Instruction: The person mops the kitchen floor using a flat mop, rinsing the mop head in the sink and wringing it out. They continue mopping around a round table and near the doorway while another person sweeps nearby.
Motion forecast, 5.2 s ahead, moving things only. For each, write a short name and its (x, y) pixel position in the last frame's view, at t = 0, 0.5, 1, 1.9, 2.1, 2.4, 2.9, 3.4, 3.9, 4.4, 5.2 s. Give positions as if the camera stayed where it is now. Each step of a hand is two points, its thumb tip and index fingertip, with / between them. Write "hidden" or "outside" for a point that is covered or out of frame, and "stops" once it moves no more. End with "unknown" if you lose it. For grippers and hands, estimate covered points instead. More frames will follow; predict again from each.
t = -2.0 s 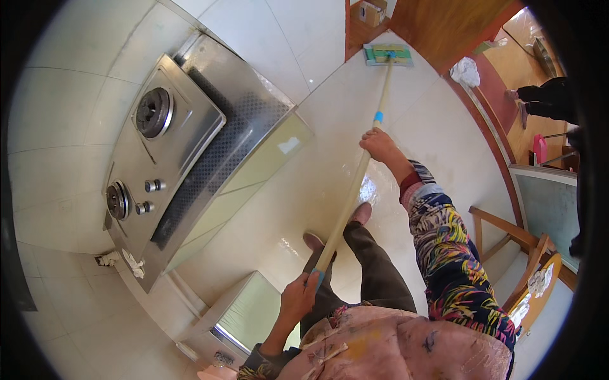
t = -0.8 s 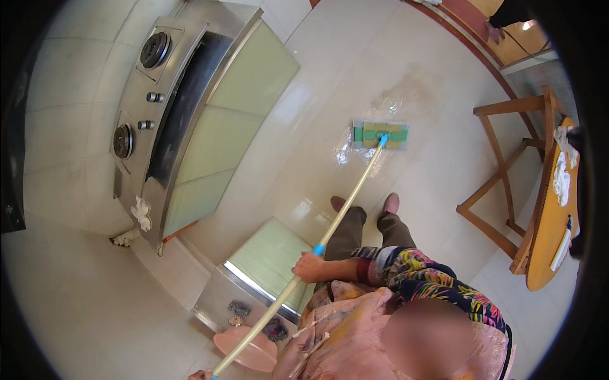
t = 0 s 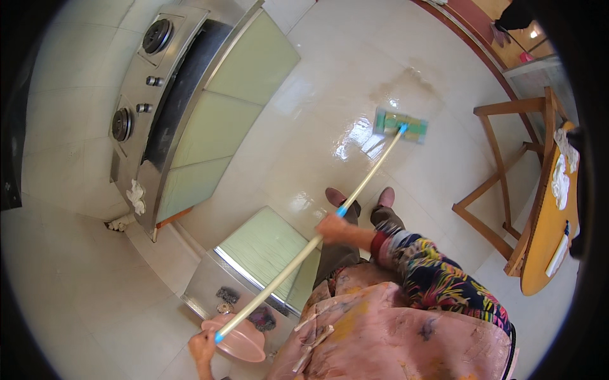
flat mop with green head and long cream handle: (342, 211) (294, 211) (329, 193) (379, 173) (360, 202) (371, 208) (380, 216) (374, 275) (486, 255) (459, 272) (463, 355)
left hand: (212, 329)/(210, 334) (174, 332)/(178, 346) (193, 296)/(193, 302) (259, 301)/(259, 308) (239, 331)/(240, 336) (280, 350)/(283, 356) (371, 371)/(377, 375) outside (516, 374)/outside unknown
right hand: (329, 236)/(329, 235) (280, 236)/(280, 234) (317, 216)/(315, 213) (372, 197)/(367, 194) (349, 229)/(346, 226) (366, 235)/(366, 232) (395, 236)/(393, 232) (400, 274)/(397, 275) (478, 205)/(471, 203) (481, 262)/(473, 261) (410, 337)/(411, 342)

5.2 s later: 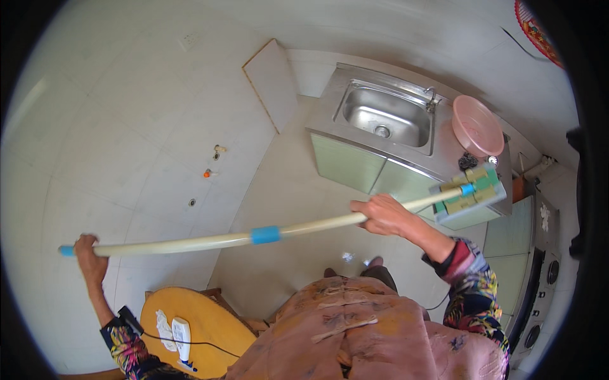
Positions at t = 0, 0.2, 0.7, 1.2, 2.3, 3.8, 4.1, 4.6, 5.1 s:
flat mop with green head and long cream handle: (285, 232) (270, 222) (278, 207) (312, 173) (352, 187) (388, 157) (388, 161) (395, 162) (389, 162)
left hand: (98, 251)/(95, 246) (76, 281)/(74, 279) (122, 379)/(114, 372) (174, 318)/(169, 327) (351, 208)/(341, 207) (374, 210)/(375, 224) (375, 214)/(376, 229) (378, 219)/(382, 232) (373, 211)/(373, 226)
right hand: (369, 221)/(362, 214) (329, 202)/(319, 201) (312, 172)/(310, 166) (362, 147)/(360, 142) (365, 178)/(357, 178) (408, 103)/(406, 96) (405, 111)/(402, 104) (411, 113)/(406, 105) (430, 118)/(432, 114)

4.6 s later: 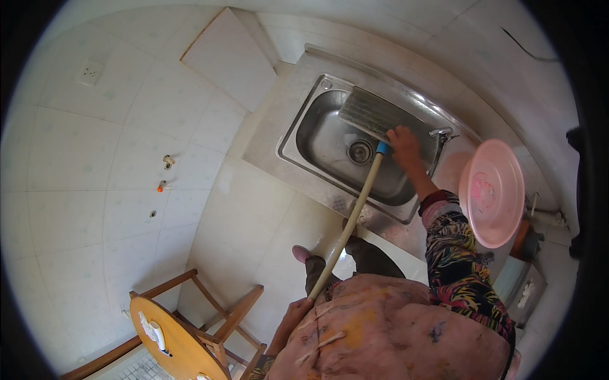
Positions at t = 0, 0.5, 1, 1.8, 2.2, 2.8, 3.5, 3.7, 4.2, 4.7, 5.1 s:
flat mop with green head and long cream handle: (346, 233) (343, 220) (342, 220) (341, 218) (335, 223) (331, 222) (330, 222) (332, 224) (323, 217) stops
left hand: (309, 296)/(312, 306) (301, 293)/(299, 305) (298, 295)/(298, 307) (296, 295)/(295, 307) (297, 295)/(294, 308) (288, 293)/(281, 307) (288, 291)/(282, 308) (284, 293)/(278, 309) (261, 282)/(254, 295) (264, 281)/(257, 297) (266, 279)/(260, 295)
right hand: (397, 146)/(391, 136) (423, 159)/(428, 153) (456, 130)/(453, 135) (435, 151)/(438, 149) (383, 148)/(391, 142) (344, 122)/(350, 121) (344, 124)/(349, 121) (351, 130)/(354, 125) (358, 135)/(366, 131) (397, 156)/(398, 149) (343, 129)/(349, 122)

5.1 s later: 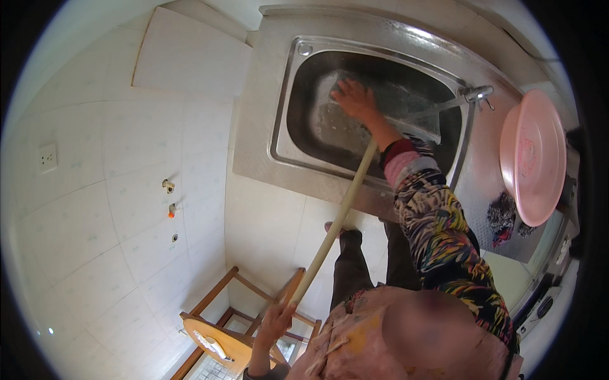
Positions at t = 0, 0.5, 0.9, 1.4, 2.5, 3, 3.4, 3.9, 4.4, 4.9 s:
flat mop with green head and long cream handle: (341, 218) (340, 215) (342, 212) (340, 211) (312, 278) (345, 268) (351, 287) (365, 300) (373, 315) (392, 255)
left hand: (292, 303)/(291, 317) (291, 300)/(290, 317) (291, 301)/(290, 315) (288, 297)/(287, 312) (301, 296)/(300, 311) (338, 311)/(337, 314) (348, 323)/(342, 320) (367, 330)/(368, 326) (360, 362)/(361, 351) (366, 352)/(368, 340)
right hand: (340, 96)/(346, 85) (373, 105)/(381, 96) (397, 106)/(401, 98) (399, 130)/(402, 116) (430, 138)/(424, 144) (357, 179)/(354, 193) (353, 209)/(355, 219) (363, 246)/(369, 253) (441, 73)/(410, 66) (447, 65)/(422, 55)

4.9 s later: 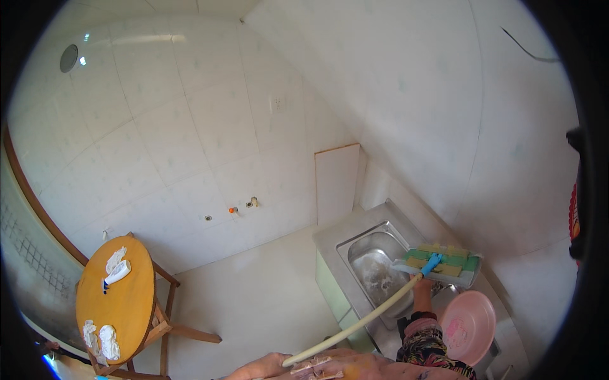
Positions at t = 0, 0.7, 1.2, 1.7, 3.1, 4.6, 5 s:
flat mop with green head and long cream handle: (354, 328) (355, 323) (348, 326) (341, 332) (342, 335) (379, 285) (393, 225)
left hand: (293, 371)/(301, 365) (290, 369)/(297, 366) (291, 367)/(299, 358) (279, 369)/(279, 359) (270, 362)/(269, 358) (320, 293)/(321, 288) (333, 255)/(332, 254)
right hand: (437, 271)/(429, 263) (435, 265)/(427, 256) (411, 275)/(402, 277) (417, 273)/(409, 283) (416, 278)/(415, 295) (496, 214)/(476, 258) (473, 127)/(465, 159)

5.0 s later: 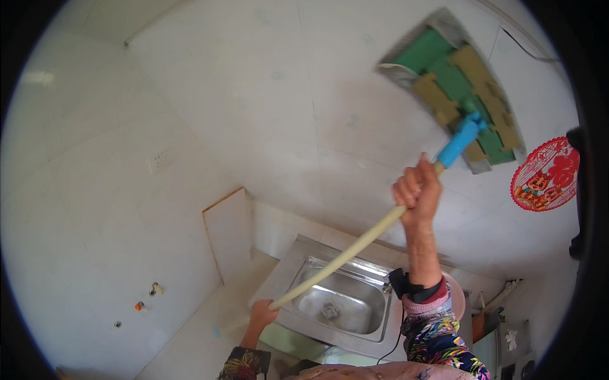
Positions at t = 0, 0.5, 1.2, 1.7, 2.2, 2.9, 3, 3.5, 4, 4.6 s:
flat mop with green head and long cream handle: (346, 256) (188, 235) (310, 245) (221, 253) (242, 257) (174, 229) (183, 235) (154, 202) (166, 217) (159, 221)
left hand: (279, 309)/(275, 308) (204, 342)/(203, 347) (232, 294)/(232, 290) (202, 352)/(198, 358) (193, 323)/(191, 326) (170, 312)/(170, 317) (175, 316)/(174, 322) (166, 305)/(165, 309) (184, 320)/(181, 326) (182, 327)/(178, 336)
right hand: (424, 154)/(423, 181) (186, 149)/(194, 162) (413, 129)/(413, 157) (228, 176)/(237, 190) (286, 152)/(290, 175) (180, 166)/(186, 173) (190, 171)/(195, 178) (144, 122)/(153, 133) (158, 146)/(164, 153) (153, 142)/(162, 153)

